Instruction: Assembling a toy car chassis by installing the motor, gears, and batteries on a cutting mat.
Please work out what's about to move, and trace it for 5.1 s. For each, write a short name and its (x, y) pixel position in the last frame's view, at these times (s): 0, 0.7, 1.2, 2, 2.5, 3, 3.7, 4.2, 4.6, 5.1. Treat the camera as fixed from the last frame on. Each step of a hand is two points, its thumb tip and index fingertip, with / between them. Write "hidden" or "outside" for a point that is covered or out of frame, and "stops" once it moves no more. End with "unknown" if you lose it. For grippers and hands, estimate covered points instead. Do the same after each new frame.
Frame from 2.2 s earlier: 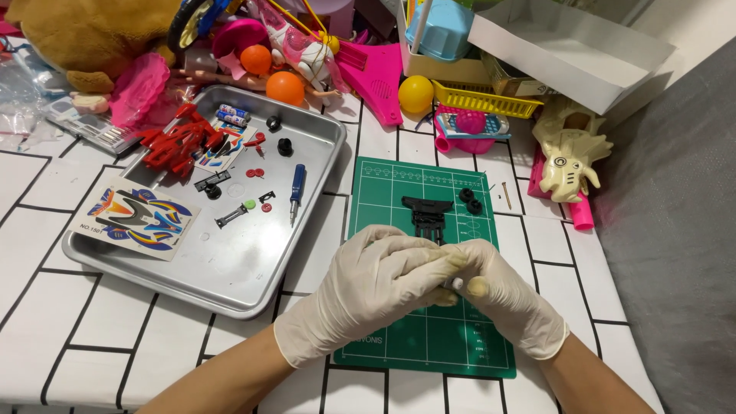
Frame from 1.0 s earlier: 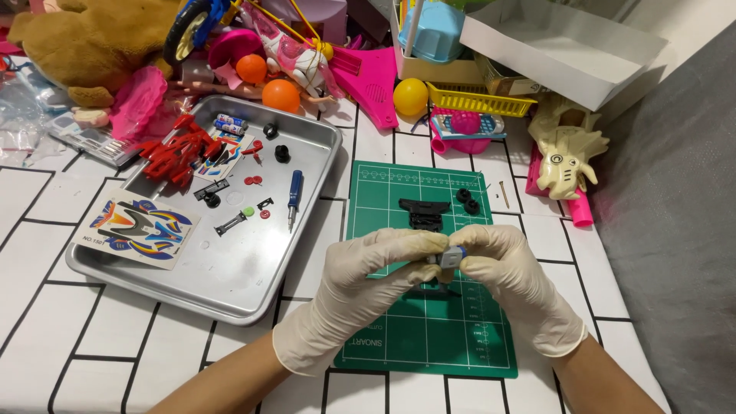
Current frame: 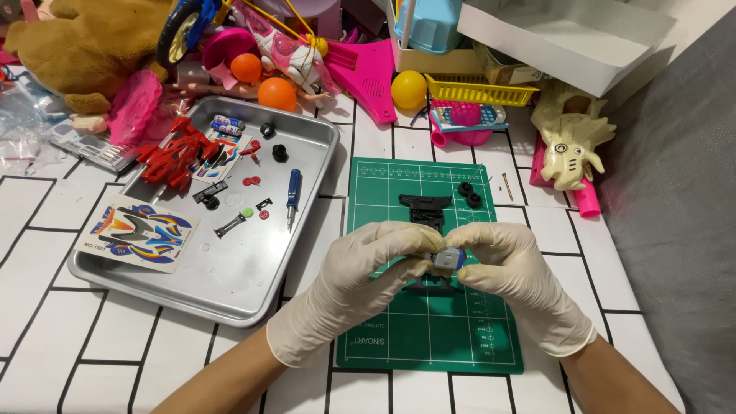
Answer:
small silver motor with blue end cap: (450, 259) (444, 273) (439, 282) (437, 283) (451, 259) (439, 250) (433, 241) (442, 254) (449, 244) (440, 249)
left hand: (434, 257)/(435, 242) (433, 267)/(437, 256) (417, 260)/(432, 271) (420, 261)/(433, 272) (447, 274)/(440, 226) (442, 258)/(441, 225) (436, 242)/(432, 211) (433, 245)/(436, 238) (451, 267)/(436, 211) (445, 259)/(438, 229)
right hand: (450, 274)/(441, 247) (438, 284)/(432, 274) (430, 295)/(429, 288) (423, 299)/(420, 292) (446, 267)/(440, 262) (446, 241)/(432, 243) (442, 251)/(440, 226) (441, 261)/(434, 230) (442, 255)/(440, 233) (433, 264)/(433, 240)

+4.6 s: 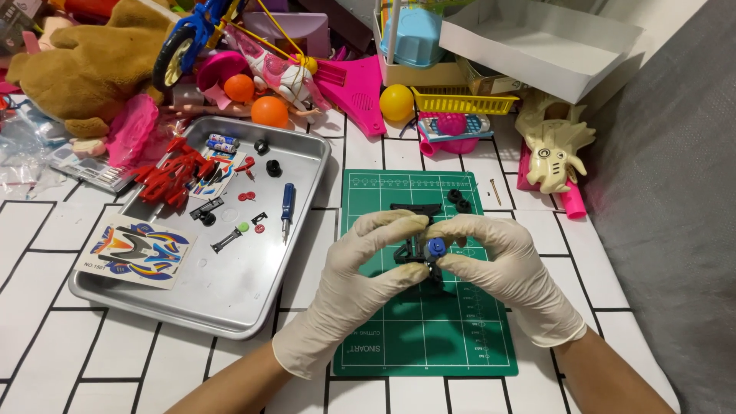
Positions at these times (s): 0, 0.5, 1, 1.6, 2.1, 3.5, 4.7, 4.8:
small silver motor with blue end cap: (435, 248) (427, 254) (429, 255) (429, 255) (430, 256) (422, 251) (418, 265) (418, 265)
left hand: (436, 270)/(421, 217) (431, 263)/(423, 234) (431, 264)/(423, 238) (428, 260)/(423, 236) (434, 266)/(425, 236) (421, 251)/(418, 226) (413, 258)/(411, 248) (413, 259)/(411, 249)
right hand: (429, 259)/(426, 238) (421, 268)/(419, 246) (418, 270)/(422, 247) (419, 271)/(423, 247) (417, 270)/(423, 246) (427, 260)/(421, 236) (425, 267)/(425, 263) (425, 266)/(425, 262)

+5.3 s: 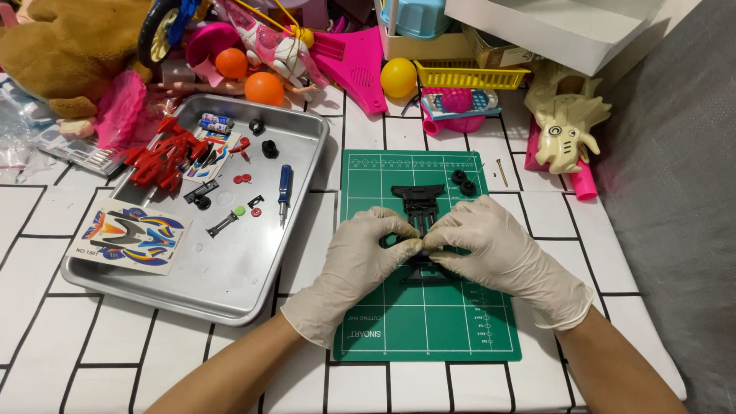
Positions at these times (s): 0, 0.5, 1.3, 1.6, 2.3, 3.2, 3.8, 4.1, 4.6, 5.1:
left hand: (420, 243)/(415, 233) (420, 244)/(415, 235) (420, 245)/(415, 235) (418, 247)/(414, 236) (421, 246)/(412, 235) (420, 247)/(401, 220) (421, 249)/(403, 220) (419, 250)/(407, 224) (421, 251)/(405, 225) (419, 252)/(409, 237)

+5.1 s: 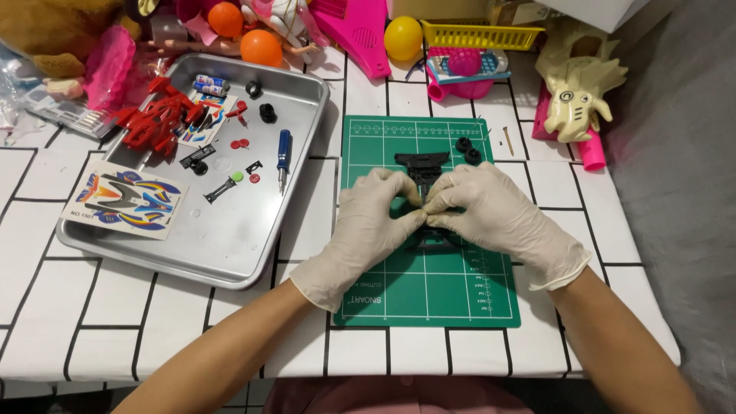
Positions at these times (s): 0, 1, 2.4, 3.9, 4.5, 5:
left hand: (422, 219)/(413, 204) (422, 221)/(423, 210) (424, 220)/(422, 209) (324, 119)/(318, 124) (140, 115)/(107, 90) (133, 137)/(123, 104)
right hand: (427, 222)/(429, 217) (438, 192)/(437, 185) (433, 175)/(436, 174) (448, 171)/(441, 148) (457, 164)/(450, 145) (457, 162)/(451, 145)

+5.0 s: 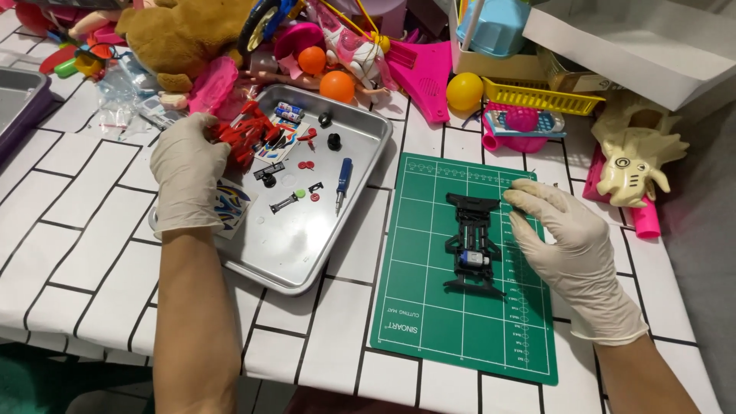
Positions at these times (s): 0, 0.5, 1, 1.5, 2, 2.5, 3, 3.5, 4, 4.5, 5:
red toy car body shell: (244, 135) (246, 131) (242, 129) (229, 130) (241, 137) (262, 133) stops
flat black plastic plate: (269, 170) (269, 170) (269, 170) (269, 170) (269, 170) (282, 160) (296, 149) (428, 206) (474, 242) (487, 210) (477, 205)
left hand: (221, 149)/(218, 121) (225, 142)/(218, 119) (226, 138)/(221, 115) (208, 149)/(214, 122) (249, 139)/(249, 131) (264, 169)/(274, 166) (294, 139)/(294, 134) (428, 200)/(430, 190) (472, 241)/(474, 234) (465, 213)/(474, 200) (456, 223)/(465, 185)
right hand: (510, 211)/(507, 195) (511, 211)/(508, 195) (510, 211)/(506, 194) (509, 213)/(505, 194) (510, 214)/(506, 196) (511, 213)/(506, 196) (511, 213)/(507, 199) (491, 220)/(489, 213) (484, 232)/(482, 235) (506, 214)/(509, 212) (488, 207)/(489, 206)

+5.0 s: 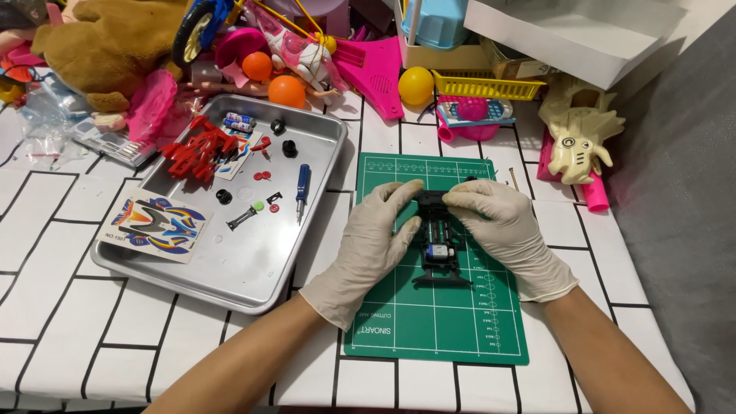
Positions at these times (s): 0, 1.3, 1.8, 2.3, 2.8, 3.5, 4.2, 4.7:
left hand: (415, 218)/(419, 179) (419, 228)/(424, 195) (419, 229)/(425, 198) (421, 228)/(428, 200) (424, 230)/(425, 206) (420, 228)/(426, 198) stops
right hand: (444, 199)/(444, 198) (445, 208)/(442, 203) (447, 205)/(442, 203) (448, 206)/(443, 203) (448, 207)/(441, 204) (463, 204)/(444, 201) (468, 212)/(446, 201) (464, 214)/(443, 205)

